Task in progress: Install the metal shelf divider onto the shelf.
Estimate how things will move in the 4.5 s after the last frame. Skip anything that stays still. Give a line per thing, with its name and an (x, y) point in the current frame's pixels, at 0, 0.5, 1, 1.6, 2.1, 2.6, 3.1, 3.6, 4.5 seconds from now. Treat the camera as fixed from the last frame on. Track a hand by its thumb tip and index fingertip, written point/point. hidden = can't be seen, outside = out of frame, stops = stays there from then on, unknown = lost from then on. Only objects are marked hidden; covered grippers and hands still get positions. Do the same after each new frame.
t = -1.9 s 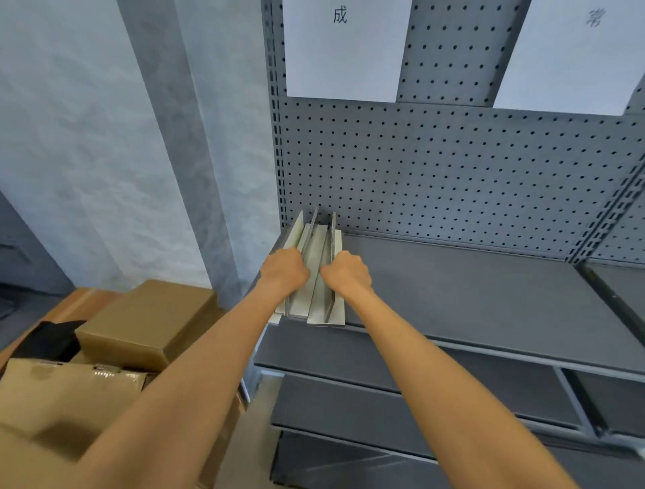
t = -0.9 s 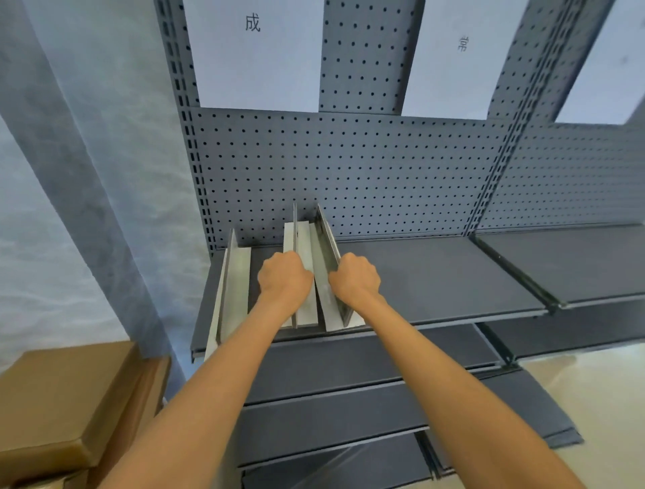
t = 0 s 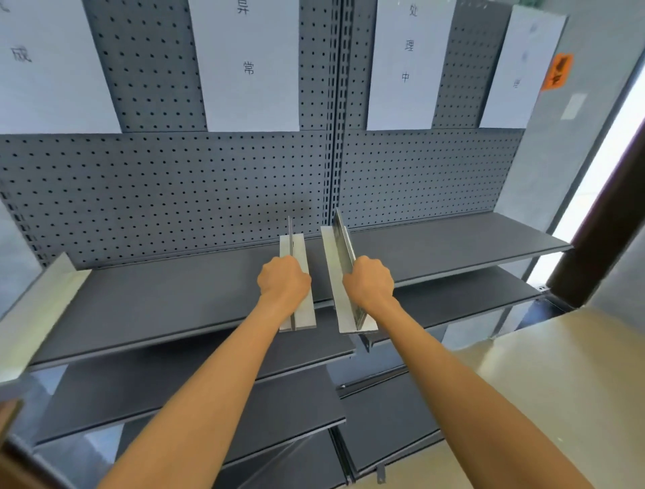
metal T-shaped shelf divider: (294, 278) (343, 265) (354, 253) (363, 255) (361, 256) (359, 257) (355, 253) stops
metal T-shaped shelf divider: (347, 274) (406, 260) (407, 235) (420, 231) (421, 231) (423, 229) (454, 221) (504, 217) (494, 227)
left hand: (292, 278)/(292, 284) (342, 262)/(346, 268) (356, 249)/(357, 253) (363, 257)/(371, 257) (357, 259)/(365, 257) (361, 257)/(360, 260) (402, 218)/(392, 210) (422, 219)/(414, 215) (438, 228)/(427, 224)
right hand: (357, 275)/(358, 282) (410, 260)/(415, 262) (410, 239)/(414, 239) (415, 235)/(422, 234) (415, 235)/(422, 235) (417, 233)/(422, 233) (451, 225)/(453, 226) (496, 224)/(501, 223) (486, 233)/(481, 234)

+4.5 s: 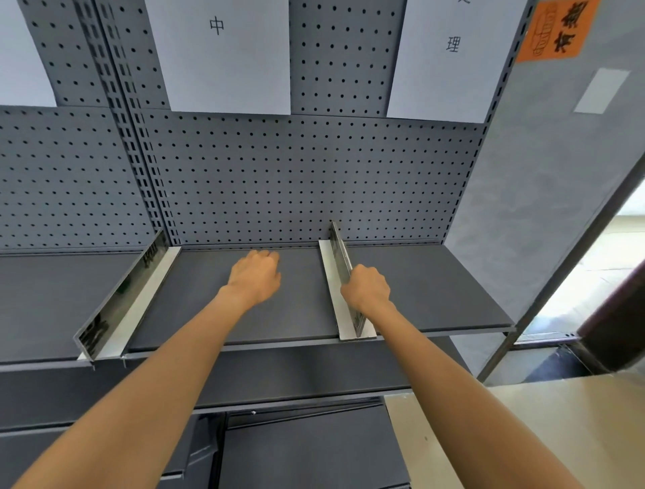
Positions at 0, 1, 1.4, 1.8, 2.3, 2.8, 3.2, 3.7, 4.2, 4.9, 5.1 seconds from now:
metal T-shaped shelf divider: (344, 284) (342, 286) (347, 269) stops
left hand: (276, 268)/(272, 257) (264, 261)/(262, 247) (207, 238)/(204, 224) outside outside outside outside outside outside outside outside
right hand: (355, 286)/(355, 285) (335, 260)/(347, 264) (284, 221)/(284, 200) (116, 239)/(110, 205) outside outside outside outside outside outside outside

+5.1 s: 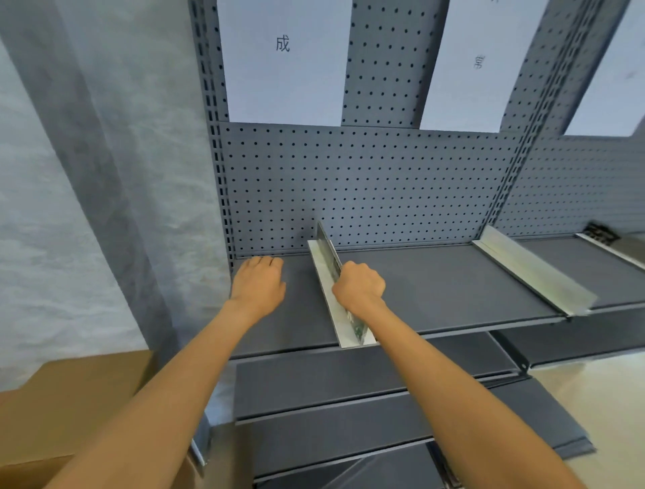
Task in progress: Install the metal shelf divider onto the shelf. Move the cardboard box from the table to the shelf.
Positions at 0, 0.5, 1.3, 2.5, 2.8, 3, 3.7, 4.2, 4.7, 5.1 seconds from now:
metal T-shaped shelf divider: (340, 288) (392, 288) (377, 290) (374, 292) (374, 292) (374, 292) hidden hidden hidden hidden
left hand: (283, 276)/(278, 259) (330, 280)/(325, 259) (324, 284)/(318, 267) (306, 229)/(295, 205) (262, 244)/(250, 220) (187, 300)/(166, 267) unknown
right hand: (349, 284)/(347, 283) (406, 283)/(406, 282) (390, 285)/(390, 284) (387, 218)/(379, 188) (341, 221)/(334, 183) (284, 252)/(269, 206) outside outside outside outside

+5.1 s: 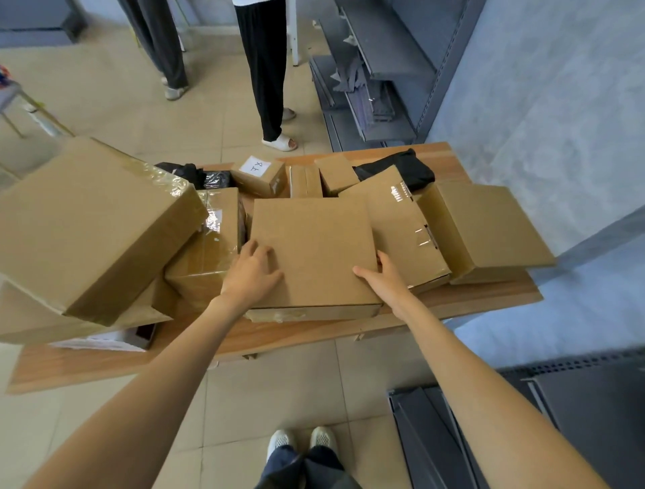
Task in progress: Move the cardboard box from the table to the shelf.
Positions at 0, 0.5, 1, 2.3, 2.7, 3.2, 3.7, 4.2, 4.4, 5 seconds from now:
cardboard box with red-bordered sticker: (313, 254) (328, 224) (336, 178) (324, 147) (320, 101) (294, 149) (316, 162) (372, 80) (393, 54) outside
left hand: (281, 269)/(268, 245) (287, 234)/(276, 208) (308, 252)/(314, 168) (226, 81)/(253, 118) (283, 126)/(245, 115) (264, 123)/(240, 45) (277, 100)/(260, 29) (288, 97)/(261, 62) (293, 73)/(295, 55) outside
right hand: (354, 267)/(372, 252) (380, 227)/(387, 215) (394, 159)/(417, 178) (409, 138)/(401, 151) (404, 129)/(378, 149) (389, 118)/(440, 64) (368, 127)/(386, 94) (466, 63)/(453, 96) (494, 58)/(491, 73) outside

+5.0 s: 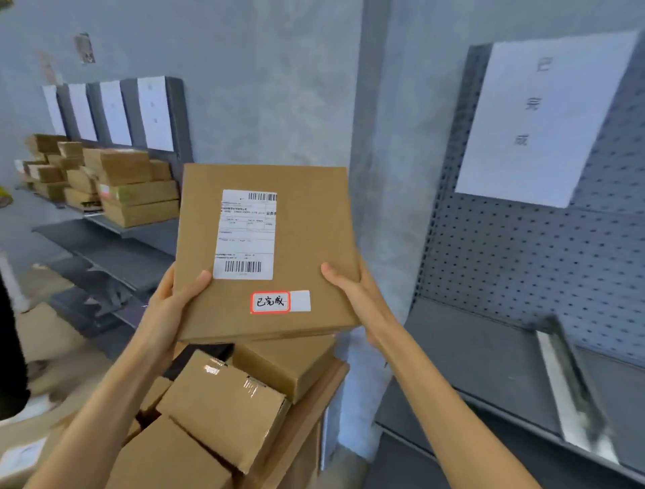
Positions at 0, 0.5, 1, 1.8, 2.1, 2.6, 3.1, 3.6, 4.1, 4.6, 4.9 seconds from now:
cardboard box with red-bordered sticker: (267, 252) (455, 291) (548, 314) (456, 327) (447, 321) (448, 312) (456, 315) (460, 316) (466, 328) stops
left hand: (213, 272)/(200, 256) (379, 298)/(367, 277) (457, 302)/(431, 293) (417, 311)/(411, 320) (415, 303)/(409, 312) (418, 297)/(414, 305) (424, 301)/(421, 308) (425, 291)/(422, 304) (421, 274)/(411, 247) (328, 291)/(320, 253) (218, 321)/(205, 279)
right hand: (321, 263)/(337, 246) (529, 319)/(550, 306) (625, 343)/(635, 335) (494, 332)/(506, 348) (486, 329)/(491, 344) (486, 318)/(490, 334) (496, 324)/(499, 338) (500, 322)/(508, 337) (491, 286)/(505, 253) (379, 290)/(378, 251) (283, 314)/(276, 272)

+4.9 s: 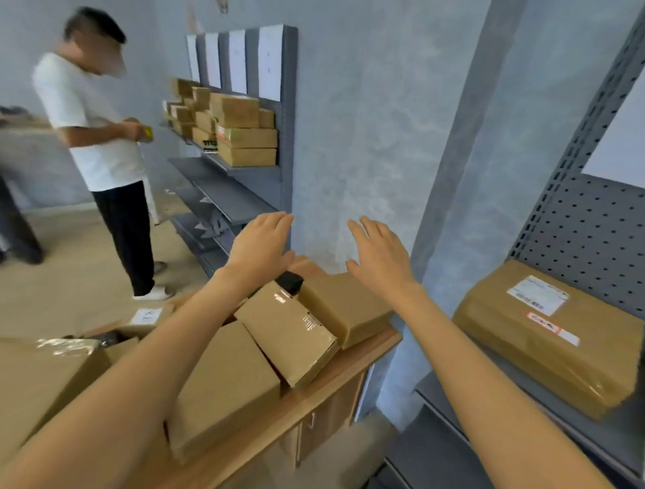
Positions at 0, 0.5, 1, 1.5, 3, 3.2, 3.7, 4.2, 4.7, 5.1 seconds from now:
cardboard box with black handwriting and torn label: (40, 393) (40, 393) (40, 393) (40, 393) outside outside outside outside outside outside
left hand: (295, 247)/(291, 209) (115, 291)/(103, 253) outside outside outside outside outside outside outside outside
right hand: (351, 256)/(353, 217) (182, 288)/(179, 248) (41, 326)/(41, 283) (8, 344)/(1, 312) outside outside outside outside outside/(1, 202) (55, 186)/(70, 168)

